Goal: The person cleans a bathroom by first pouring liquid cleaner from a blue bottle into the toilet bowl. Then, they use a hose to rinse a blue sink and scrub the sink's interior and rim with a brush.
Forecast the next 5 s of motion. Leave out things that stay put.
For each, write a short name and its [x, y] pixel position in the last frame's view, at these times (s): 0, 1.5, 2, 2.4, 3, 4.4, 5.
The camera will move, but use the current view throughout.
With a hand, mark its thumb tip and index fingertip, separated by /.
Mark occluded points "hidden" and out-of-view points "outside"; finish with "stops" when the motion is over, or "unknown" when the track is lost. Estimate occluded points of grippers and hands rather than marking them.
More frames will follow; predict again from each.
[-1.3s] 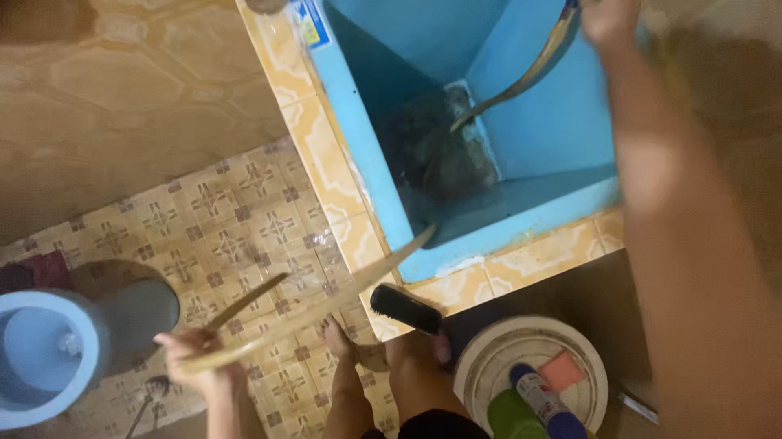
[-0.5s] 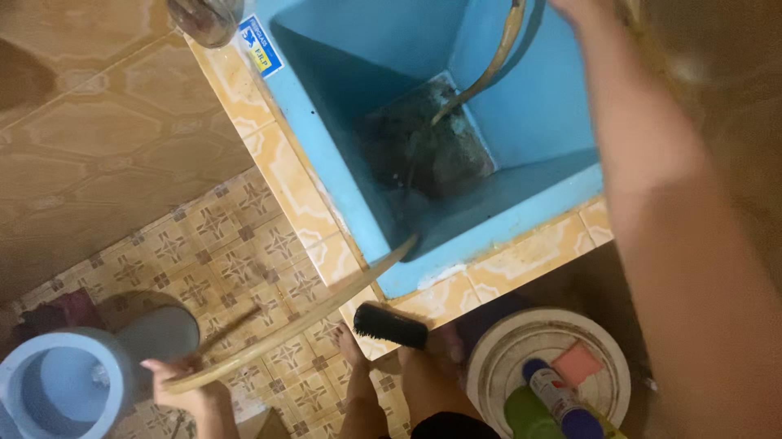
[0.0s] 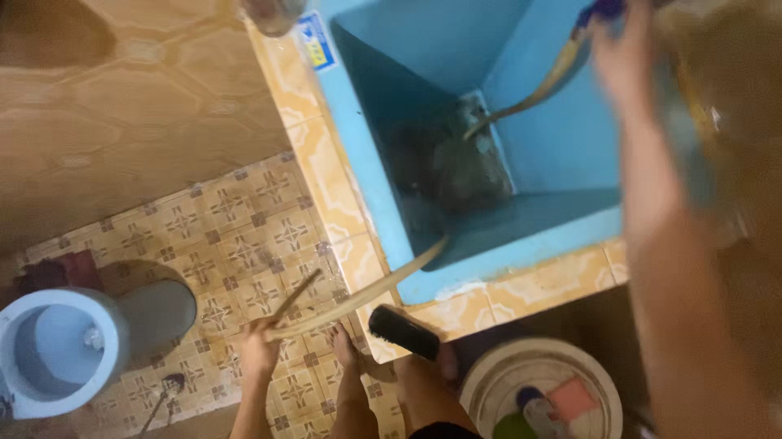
yellowish rubber hose: [354, 301] [346, 265] stops
glass jar with plant stems: [274, 15] [217, 44] [24, 273] outside outside [481, 412] hidden
left hand: [280, 330]/[277, 319] outside [24, 185]/outside [396, 420]/[390, 412] outside outside outside

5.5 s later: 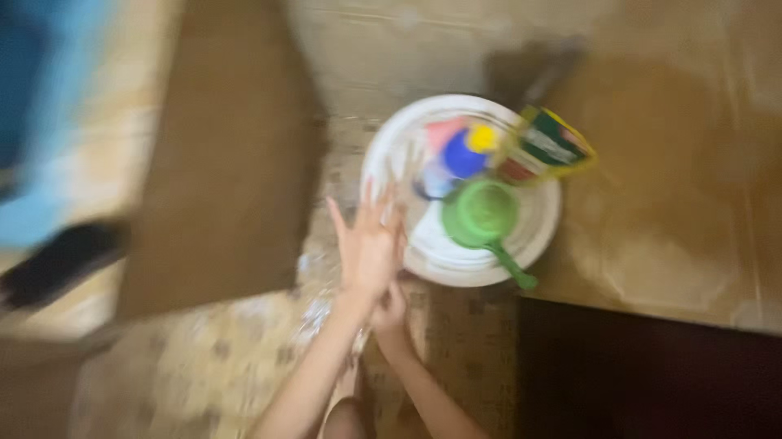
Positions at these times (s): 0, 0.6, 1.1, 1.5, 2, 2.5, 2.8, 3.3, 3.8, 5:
yellowish rubber hose: [77, 270] [77, 270] [13, 236] [70, 243] [62, 221] [32, 225] [42, 228] [43, 232] [44, 227] [109, 110]
black scrub brush: [61, 263] [74, 270] [143, 129] [130, 171] [149, 118] [187, 6] [145, 143] [145, 138] [183, 52] outside
left hand: [394, 226]/[398, 205] outside [38, 193]/[36, 169] [85, 199]/[93, 191] [108, 137]/[110, 133] [100, 174]/[83, 147] [99, 185]/[94, 153] [107, 198]/[105, 160] [116, 188]/[117, 158] [43, 116]/[1, 129]
right hand: [415, 280]/[423, 261] [123, 264]/[90, 239] [135, 147]/[161, 125] [125, 179]/[142, 146] [161, 131]/[166, 117] [195, 55]/[207, 37] [153, 137]/[172, 124] [140, 130]/[192, 136] [187, 77]/[205, 72] outside

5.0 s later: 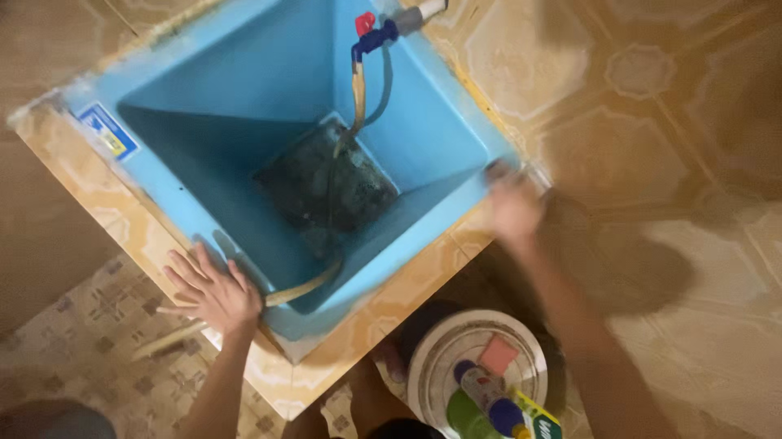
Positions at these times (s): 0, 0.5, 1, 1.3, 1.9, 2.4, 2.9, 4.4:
yellowish rubber hose: [283, 296] [294, 286] [279, 281] [278, 281] [273, 285] [264, 277] [181, 262] [181, 262]
black scrub brush: [501, 177] [507, 170] [505, 127] [484, 102] [466, 77] [424, 48] [437, 30] [497, 101]
left hand: [234, 253]/[197, 238] [234, 250]/[199, 236] [258, 263]/[238, 241] [256, 265]/[240, 245] [254, 275]/[238, 259] [242, 263]/[233, 242] [369, 64]/[368, 25] [372, 40]/[370, 35]
right hand: [476, 190]/[491, 167] [476, 200]/[489, 177] [491, 144]/[505, 126] [476, 115]/[484, 92] [454, 95]/[461, 76] [416, 65]/[421, 47] [431, 61]/[439, 34] [488, 117]/[492, 92]

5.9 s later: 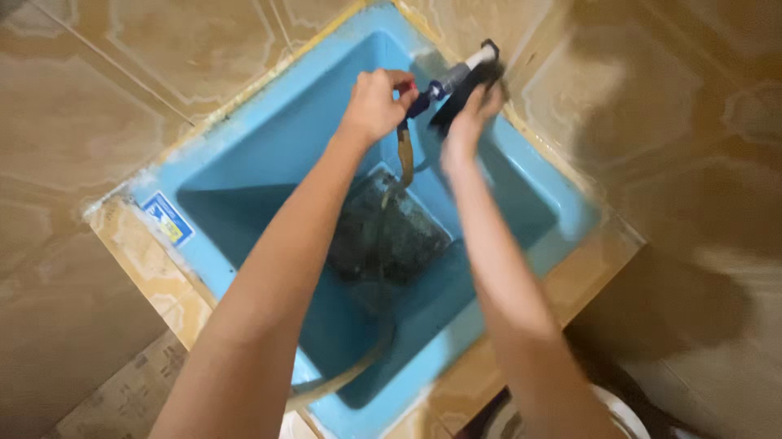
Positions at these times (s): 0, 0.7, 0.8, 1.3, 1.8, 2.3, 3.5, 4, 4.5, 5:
black scrub brush: [462, 100] [476, 126] [464, 96] [357, 36] [406, 28] [352, 31] [258, 27] [252, 73] [367, 36] [340, 37]
left hand: [415, 97]/[413, 85] [414, 92]/[415, 85] [411, 94]/[413, 77] [248, 84]/[254, 39] [236, 22]/outside [196, 57]/outside [33, 9]/outside [62, 9]/outside [92, 18]/outside [95, 23]/outside
right hand: [474, 95]/[493, 84] [474, 108]/[469, 111] [466, 86]/[478, 74] [372, 27]/[414, 19] [379, 45]/[403, 32] [344, 45]/[355, 25] [237, 39]/[273, 22] [244, 98]/[255, 77] [357, 81]/[358, 46] [329, 50]/[345, 27]

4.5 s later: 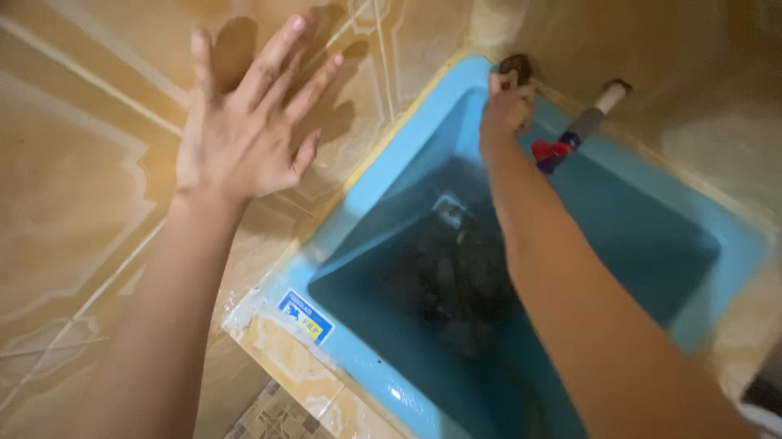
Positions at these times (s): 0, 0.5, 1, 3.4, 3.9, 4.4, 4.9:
yellowish rubber hose: [528, 396] [528, 396] [528, 396] [528, 396] [528, 396] outside outside
black scrub brush: [514, 72] [477, 76] [397, 156] outside outside [375, 429] outside
left hand: [319, 137]/[332, 58] [323, 142]/[338, 66] [314, 161]/[321, 109] [178, 331]/[166, 320] outside outside outside
right hand: [501, 122]/[501, 84] [464, 92]/[482, 64] [384, 180]/[408, 154] outside outside outside/[374, 424] outside

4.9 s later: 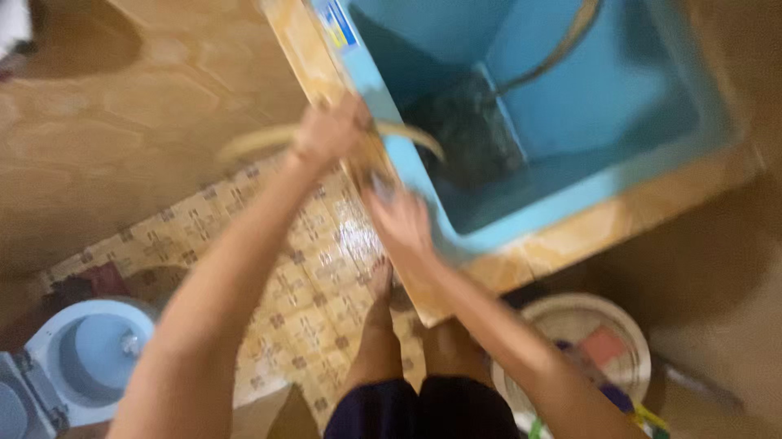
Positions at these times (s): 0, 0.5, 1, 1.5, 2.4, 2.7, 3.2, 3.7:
yellowish rubber hose: [367, 127] [382, 142] [392, 140] [383, 139] [399, 133] [398, 134] [401, 141] [387, 126]
black scrub brush: [381, 189] [530, 222] [465, 284] [443, 259] [612, 166] [680, 116] [600, 149] [450, 223]
left hand: [343, 151]/[363, 134] [349, 162]/[361, 142] [406, 192]/[414, 155] [372, 140]/[379, 127] [375, 143]/[374, 144] [370, 146]/[371, 148] [381, 153]/[377, 147] [374, 141]/[362, 138]
right hand: [380, 211]/[368, 185] [507, 238]/[521, 218] [465, 285]/[493, 284] [431, 268]/[441, 249] [609, 174]/[625, 187] [656, 142]/[671, 123] [584, 166]/[582, 160] [439, 204]/[437, 208]

